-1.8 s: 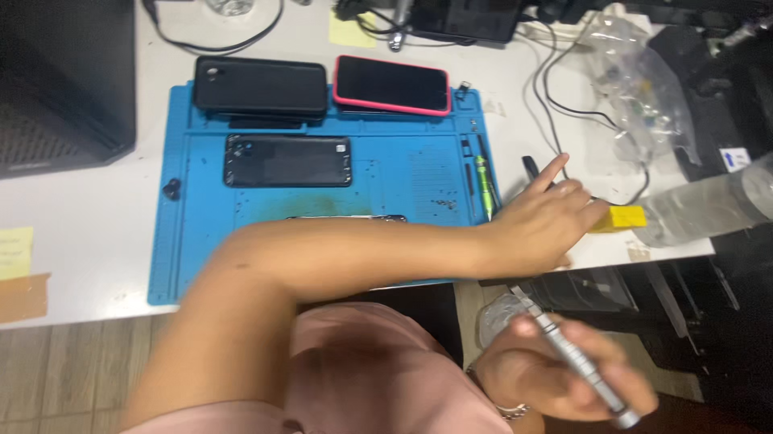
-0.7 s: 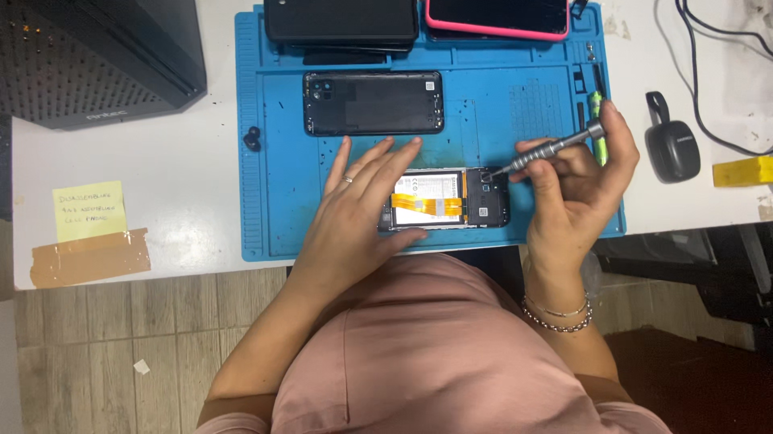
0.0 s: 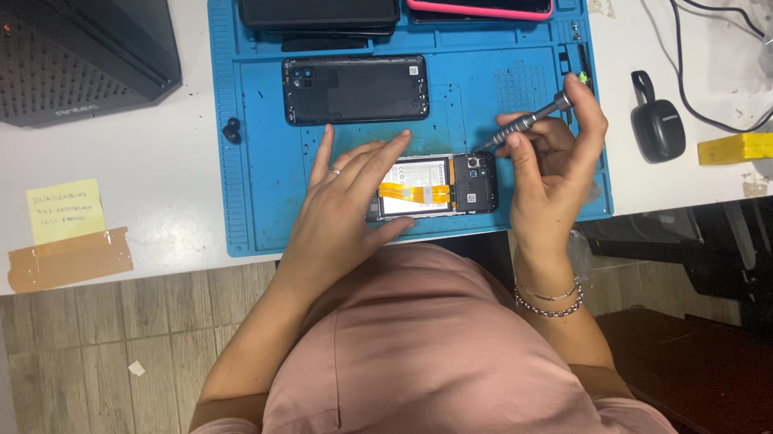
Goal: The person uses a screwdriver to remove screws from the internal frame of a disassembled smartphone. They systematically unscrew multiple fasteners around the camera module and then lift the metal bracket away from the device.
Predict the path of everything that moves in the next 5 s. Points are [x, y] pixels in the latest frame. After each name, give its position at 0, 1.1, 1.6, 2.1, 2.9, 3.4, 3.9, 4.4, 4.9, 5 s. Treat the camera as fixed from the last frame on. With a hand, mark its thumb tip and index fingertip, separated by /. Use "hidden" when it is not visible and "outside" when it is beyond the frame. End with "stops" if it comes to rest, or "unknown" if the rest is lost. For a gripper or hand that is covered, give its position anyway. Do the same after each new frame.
silver precision screwdriver: [524, 123] [513, 118] [504, 119] [499, 119] [492, 114] [501, 119] [508, 116] [500, 122] [506, 117] [509, 115]
right hand: [514, 130]/[575, 85] [503, 130]/[541, 82] [477, 134]/[527, 80] [488, 133]/[524, 77] [480, 132]/[508, 71] [496, 132]/[521, 81] [467, 146]/[523, 85] [479, 137]/[520, 88] [486, 133]/[530, 77] [493, 132]/[532, 77]

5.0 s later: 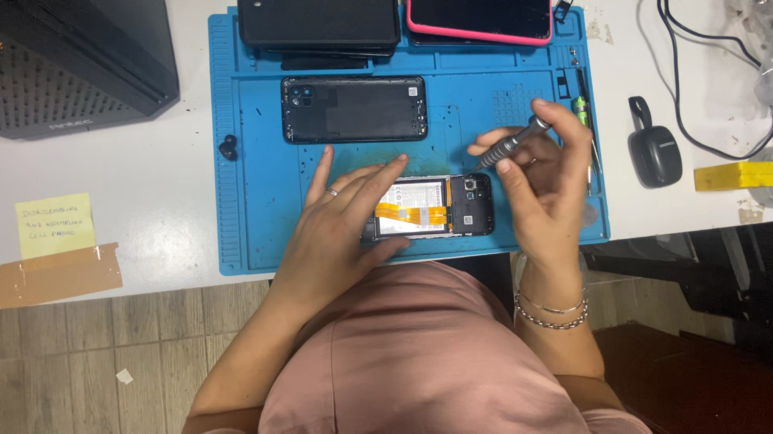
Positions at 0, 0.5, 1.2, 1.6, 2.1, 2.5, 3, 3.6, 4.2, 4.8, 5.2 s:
silver precision screwdriver: [508, 145] [506, 146] [500, 146] [506, 149] [525, 142] [518, 143] [514, 145] [515, 147] [513, 143] [510, 149] [505, 148]
right hand: [493, 160]/[533, 109] [485, 169]/[530, 114] [491, 161]/[516, 108] [492, 166]/[527, 115] [503, 155]/[560, 104] [497, 157]/[549, 106] [500, 157]/[539, 108] [491, 163]/[536, 114] [503, 154]/[547, 103] [509, 159]/[538, 117] [500, 161]/[526, 113]

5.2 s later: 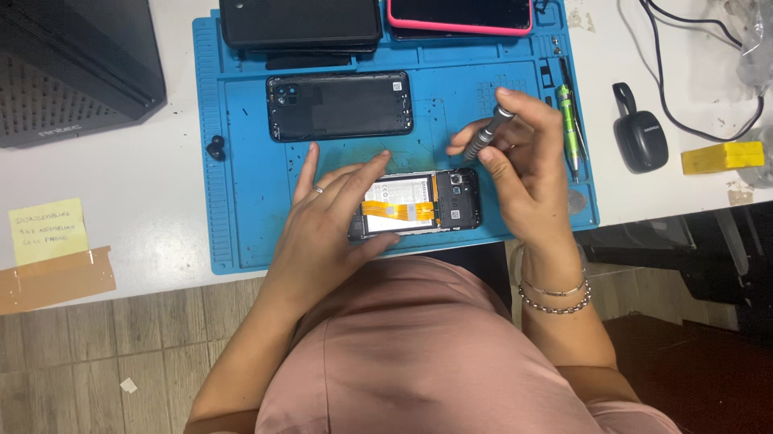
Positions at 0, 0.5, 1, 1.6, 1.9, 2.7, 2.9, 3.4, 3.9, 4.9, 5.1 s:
silver precision screwdriver: [484, 137] [513, 116] [535, 110] [529, 118] stops
green precision screwdriver: [570, 131] [570, 131] [570, 131] [570, 131] [572, 116] [494, 123] [489, 123] [484, 120] [479, 120] [449, 113] [510, 97]
right hand: [479, 149]/[500, 101] [496, 144]/[538, 91] [536, 148]/[643, 81] [561, 137]/[590, 124] [574, 138]/[582, 114] [474, 147]/[537, 83] [473, 145]/[535, 84] [472, 148]/[533, 87] [474, 152]/[534, 89] [478, 149]/[506, 100] [521, 144]/[600, 92]

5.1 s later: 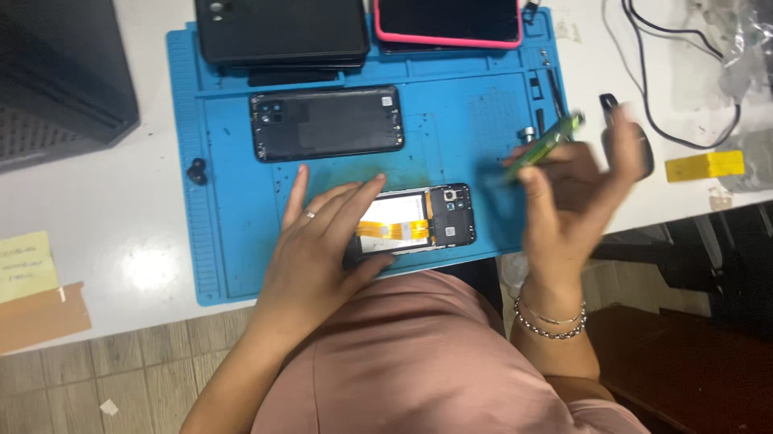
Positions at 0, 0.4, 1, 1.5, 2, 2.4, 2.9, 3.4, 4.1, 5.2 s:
silver precision screwdriver: [528, 140] [528, 140] [540, 163] [501, 148] [513, 137] [509, 138] [495, 152] [495, 159] [451, 143] [462, 147]
green precision screwdriver: [540, 148] [579, 137] [547, 111] stops
right hand: [524, 165]/[606, 117] [560, 150]/[595, 122] [522, 173]/[541, 156] [496, 163]/[552, 109] [506, 160]/[561, 111] [507, 164]/[559, 116] [492, 170]/[542, 124] [498, 171]/[535, 117] [489, 179]/[538, 123] [521, 175]/[541, 127]

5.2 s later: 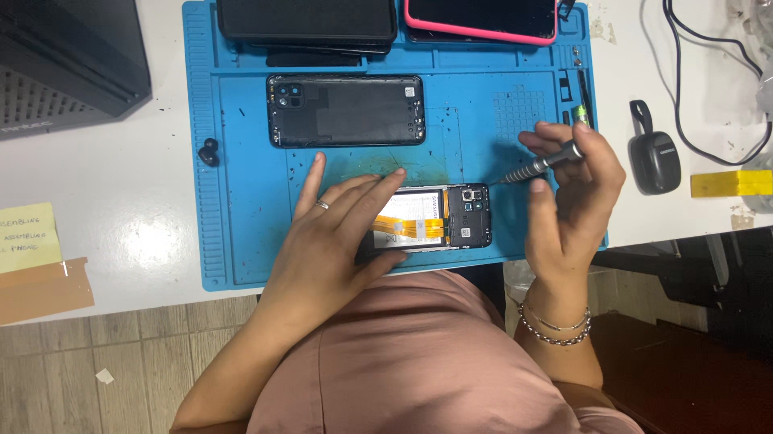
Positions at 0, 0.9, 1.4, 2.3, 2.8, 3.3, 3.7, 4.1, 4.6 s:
right hand: [547, 182]/[576, 134] [550, 179]/[580, 135] [542, 178]/[577, 135] [530, 174]/[586, 134] [531, 175]/[589, 137] [503, 185]/[575, 130] [532, 180]/[565, 136] [511, 181]/[574, 132] [510, 179]/[577, 133]

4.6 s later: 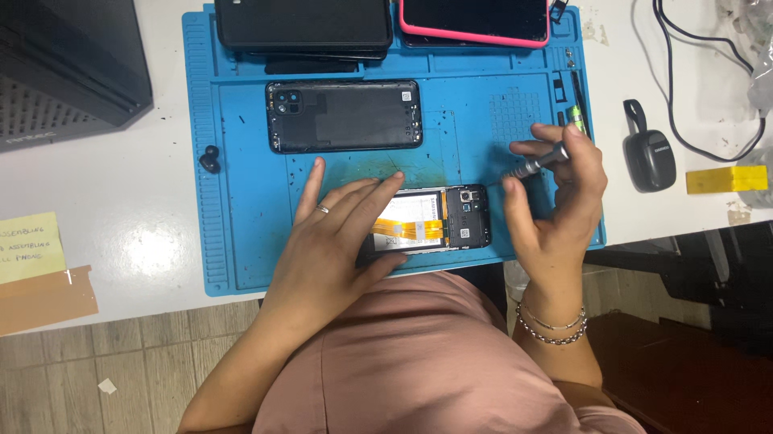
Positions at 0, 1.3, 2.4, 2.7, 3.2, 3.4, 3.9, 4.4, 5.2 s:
silver precision screwdriver: [533, 166] [537, 162] [533, 161] [535, 160] [535, 161] [532, 165] [537, 164] [538, 166] [521, 146]
right hand: [505, 180]/[569, 133] [523, 170]/[576, 128] [523, 174]/[573, 125] [510, 171]/[574, 125] [509, 174]/[572, 127] [518, 178]/[565, 130] [516, 175]/[577, 130] [516, 176]/[579, 134] [494, 151]/[562, 120]

